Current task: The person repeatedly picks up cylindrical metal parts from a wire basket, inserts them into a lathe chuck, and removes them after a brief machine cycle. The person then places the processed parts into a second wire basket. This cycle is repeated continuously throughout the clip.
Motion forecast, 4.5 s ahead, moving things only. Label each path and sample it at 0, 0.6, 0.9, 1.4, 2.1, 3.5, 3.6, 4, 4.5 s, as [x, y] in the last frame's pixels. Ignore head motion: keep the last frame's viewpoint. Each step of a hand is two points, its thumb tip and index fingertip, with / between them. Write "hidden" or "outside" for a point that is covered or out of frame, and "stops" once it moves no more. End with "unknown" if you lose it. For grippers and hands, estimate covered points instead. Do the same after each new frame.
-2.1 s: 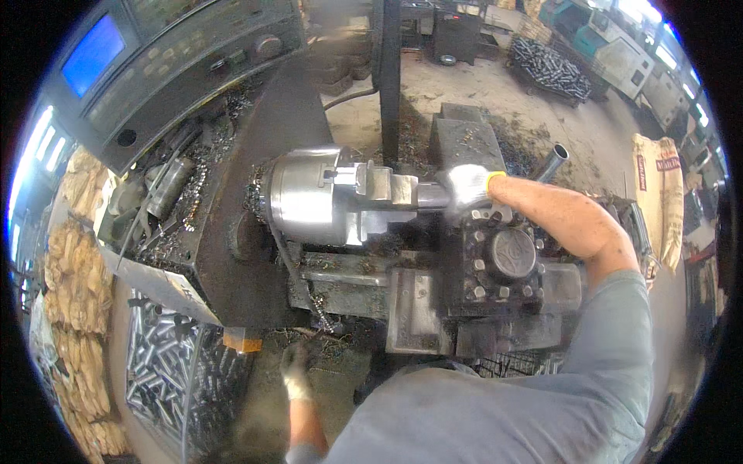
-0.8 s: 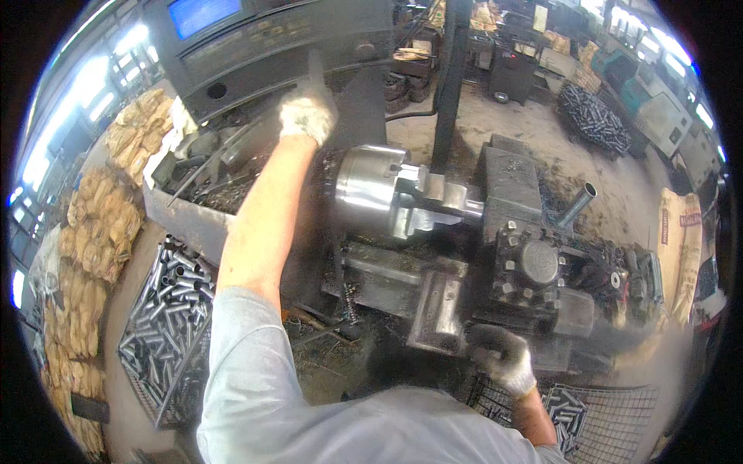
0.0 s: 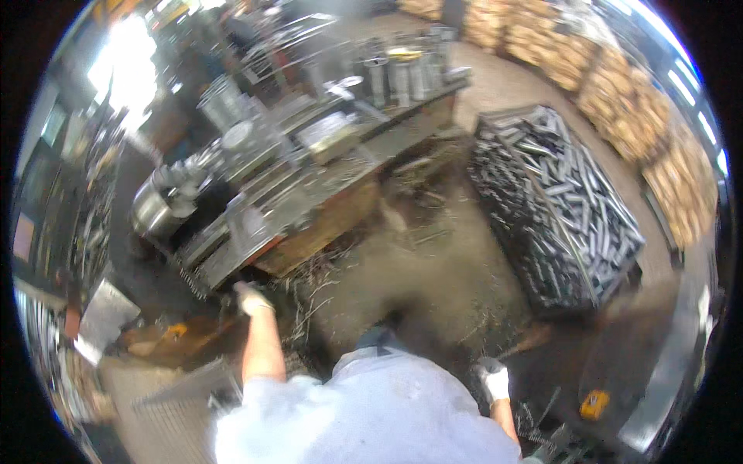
flared steel tube: hidden hidden hidden [533, 169] [514, 171] [221, 209] [218, 203] [211, 195] [211, 195]
flared steel tube: hidden hidden hidden hidden [625, 243] [258, 183] stops
steel plug gauge rod: hidden hidden hidden hidden hidden [325, 85] [325, 85] [325, 85] [284, 117]
left hand: [260, 272]/[262, 275] [238, 294]/[239, 299] [340, 265]/[337, 272] [506, 176]/[506, 169] [510, 182]/[502, 176] [248, 219]/[235, 213] [238, 222]/[227, 209] [228, 166]/[222, 160] [197, 166]/[184, 160]
right hand: [477, 367]/[480, 361] [440, 294]/[442, 294] [480, 259]/[480, 256] [604, 219]/[608, 222] [618, 244]/[620, 238] [260, 196]/[244, 179] [267, 193]/[246, 175] [278, 148]/[266, 135] [359, 102]/[361, 101]

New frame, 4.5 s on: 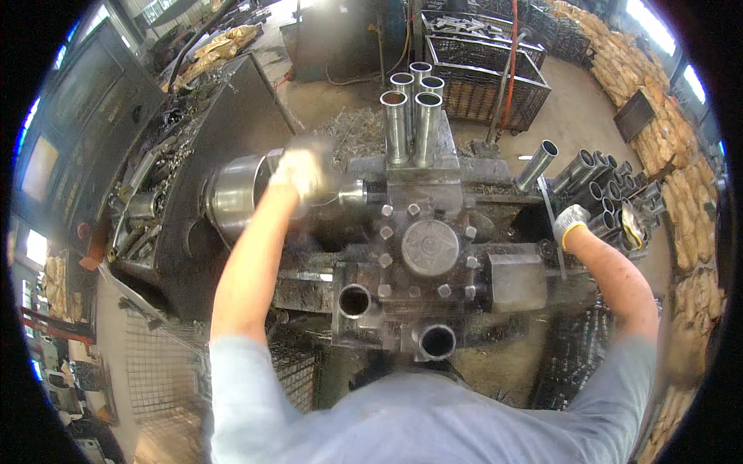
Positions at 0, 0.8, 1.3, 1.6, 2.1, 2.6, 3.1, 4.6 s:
flared steel tube: [433, 341] [433, 341] [433, 341] [433, 341] [433, 341] [433, 341] [433, 341] [448, 324]
flared steel tube: [351, 191] [351, 191] [351, 191] [351, 191] [351, 191] [357, 187] [389, 168] [344, 363]
steel plug gauge rod: [508, 218] [398, 198] [394, 194] [461, 182] hidden hidden hidden [575, 234]
split steel clamping sleeve: hidden hidden hidden hidden hidden hidden [405, 164] [358, 332]
left hand: [344, 177]/[328, 148] [348, 197]/[347, 187] [343, 202]/[349, 179] [343, 202]/[349, 180] [322, 195]/[319, 151] [266, 193]/[252, 161] [276, 187]/[260, 160] [331, 346]/[324, 323]
right hand: [565, 231]/[567, 227] [417, 210]/[422, 202] [410, 201]/[419, 193] [480, 197]/[486, 189] [562, 241]/[560, 234] [369, 205]/[370, 191] [428, 178]/[429, 157] [430, 343]/[443, 317]

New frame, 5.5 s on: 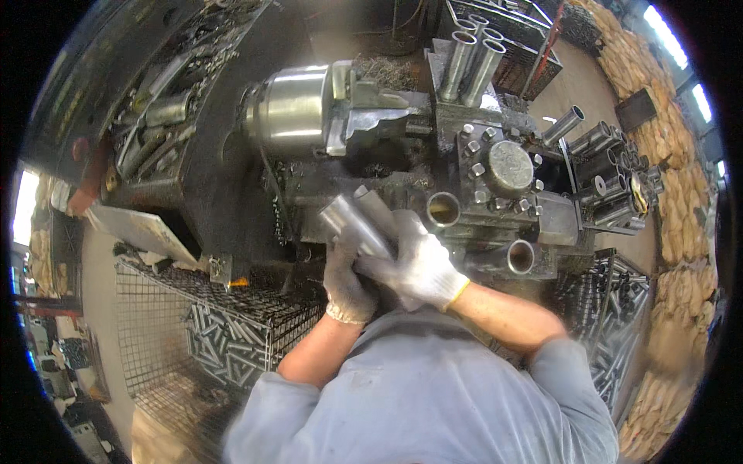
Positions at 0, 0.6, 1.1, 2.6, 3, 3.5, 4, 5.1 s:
flared steel tube: [362, 226] [329, 242] [428, 106] [417, 118] [417, 118] [417, 118] hidden hidden
flared steel tube: [506, 259] [506, 259] [506, 259] [506, 259] [506, 259] [498, 258] [337, 456] outside
split steel clamping sleeve: [376, 216] [349, 245] [468, 113] hidden hidden hidden hidden hidden
left hand: [334, 230]/[361, 210] [289, 255]/[322, 229] [426, 190]/[426, 179] [197, 281]/[188, 281] [135, 111]/[105, 97] [375, 356]/[369, 350] [359, 454]/[355, 452] outside
right hand: [365, 265]/[388, 230] [339, 283]/[355, 252] [472, 152]/[454, 78] [555, 144]/[556, 124] [563, 254]/[567, 238] [489, 271]/[497, 247] [353, 440]/[345, 430] outside

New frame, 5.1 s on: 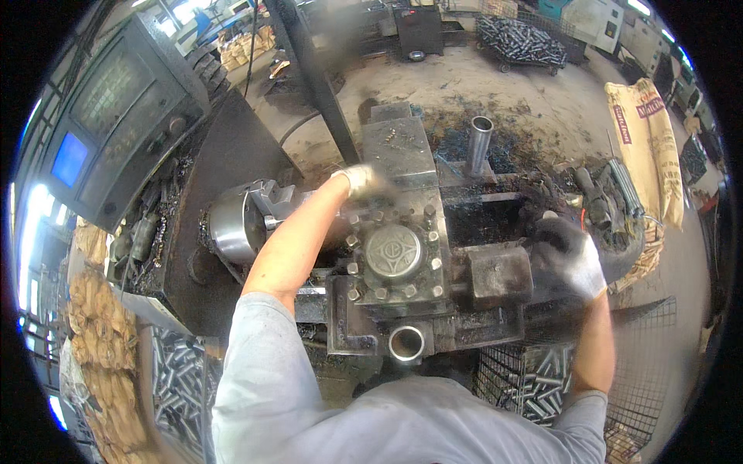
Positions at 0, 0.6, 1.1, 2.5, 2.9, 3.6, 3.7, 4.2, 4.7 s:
flared steel tube: hidden [342, 210] [342, 210] [342, 210] [342, 210] [342, 210] [342, 210] [340, 195] [347, 202]
steel plug gauge rod: [549, 217] [488, 201] [377, 210] [374, 207] [513, 211] [498, 199] [483, 189] hidden hidden
left hand: [386, 185]/[384, 186] [340, 227]/[331, 206] [332, 217]/[332, 210] [334, 218]/[332, 206] [336, 217]/[341, 184] [227, 363]/[222, 362] [227, 361]/[233, 359] [264, 219]/[243, 195] [266, 222]/[249, 195]
right hand: [541, 246]/[540, 225] [512, 209]/[514, 204] [401, 220]/[401, 211] [405, 215]/[407, 208] [537, 206]/[540, 201] [509, 208]/[511, 195] [488, 194]/[489, 181] [362, 215]/[362, 195] [378, 217]/[384, 198]

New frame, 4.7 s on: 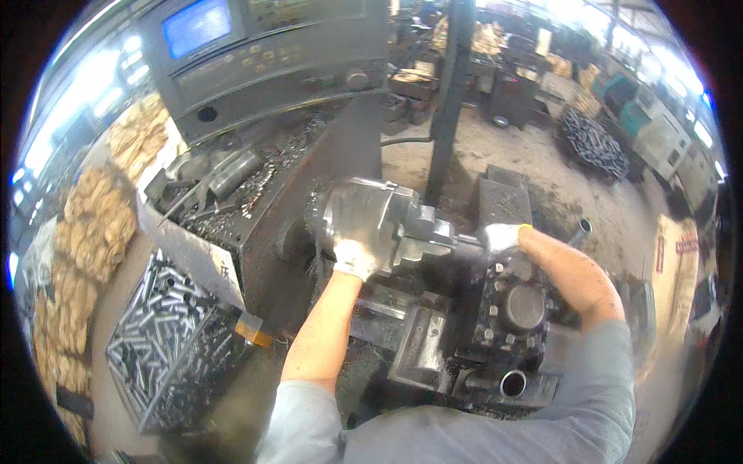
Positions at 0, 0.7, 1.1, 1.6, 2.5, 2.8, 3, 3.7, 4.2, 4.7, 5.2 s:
flared steel tube: [468, 245] [415, 361] [493, 448] hidden hidden hidden hidden hidden hidden hidden hidden
flared steel tube: [499, 384] [499, 384] [499, 384] [482, 378] [405, 294] [477, 215] [462, 239] [455, 225] [453, 241] [453, 241] hidden
split steel clamping sleeve: hidden [422, 368] [382, 365] [391, 387] [412, 318] [492, 214] [472, 239] hidden hidden hidden hidden
left hand: [385, 228]/[383, 195] [421, 352]/[422, 344] [375, 333]/[402, 339] [389, 352]/[411, 369] [381, 306]/[392, 282] [347, 325]/[351, 309] [307, 356]/[310, 352] [239, 344]/[248, 346] [243, 309]/[230, 294] [328, 114]/[308, 74] outside
right hand: [483, 268]/[489, 253] [410, 398]/[436, 367] outside [453, 383]/[468, 363] [401, 344]/[426, 300] [506, 230]/[500, 203] [485, 253]/[479, 233] [450, 252]/[441, 219] [463, 352]/[459, 325] [434, 407]/[430, 387] [336, 450]/[328, 438]

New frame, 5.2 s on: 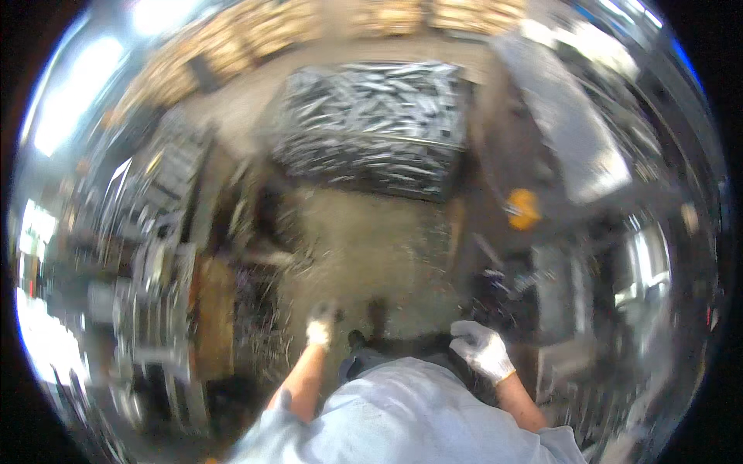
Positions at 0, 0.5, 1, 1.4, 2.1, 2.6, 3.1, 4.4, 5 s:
flared steel tube: hidden [140, 348] [140, 348] [140, 348] [140, 348] [138, 368] [153, 356] [158, 338] [155, 338]
flared steel tube: hidden [115, 338] [115, 338] [115, 338] [123, 335] [117, 332] [118, 331] [167, 366] [155, 309]
split steel clamping sleeve: hidden hidden hidden hidden hidden hidden hidden [192, 383] [165, 361]
left hand: [333, 309]/[333, 310] outside outside [161, 433]/[156, 441] [125, 381]/[108, 384] [146, 354]/[137, 354] [159, 343]/[155, 347] [178, 388]/[179, 374] [151, 338]/[134, 343]
right hand: [454, 343]/[456, 327] [229, 312]/[221, 304] [130, 293]/[120, 293] [97, 286]/[93, 286] [137, 329]/[139, 327] [152, 256]/[151, 252] [135, 326]/[140, 327] [198, 371]/[200, 364] [190, 319]/[186, 307]

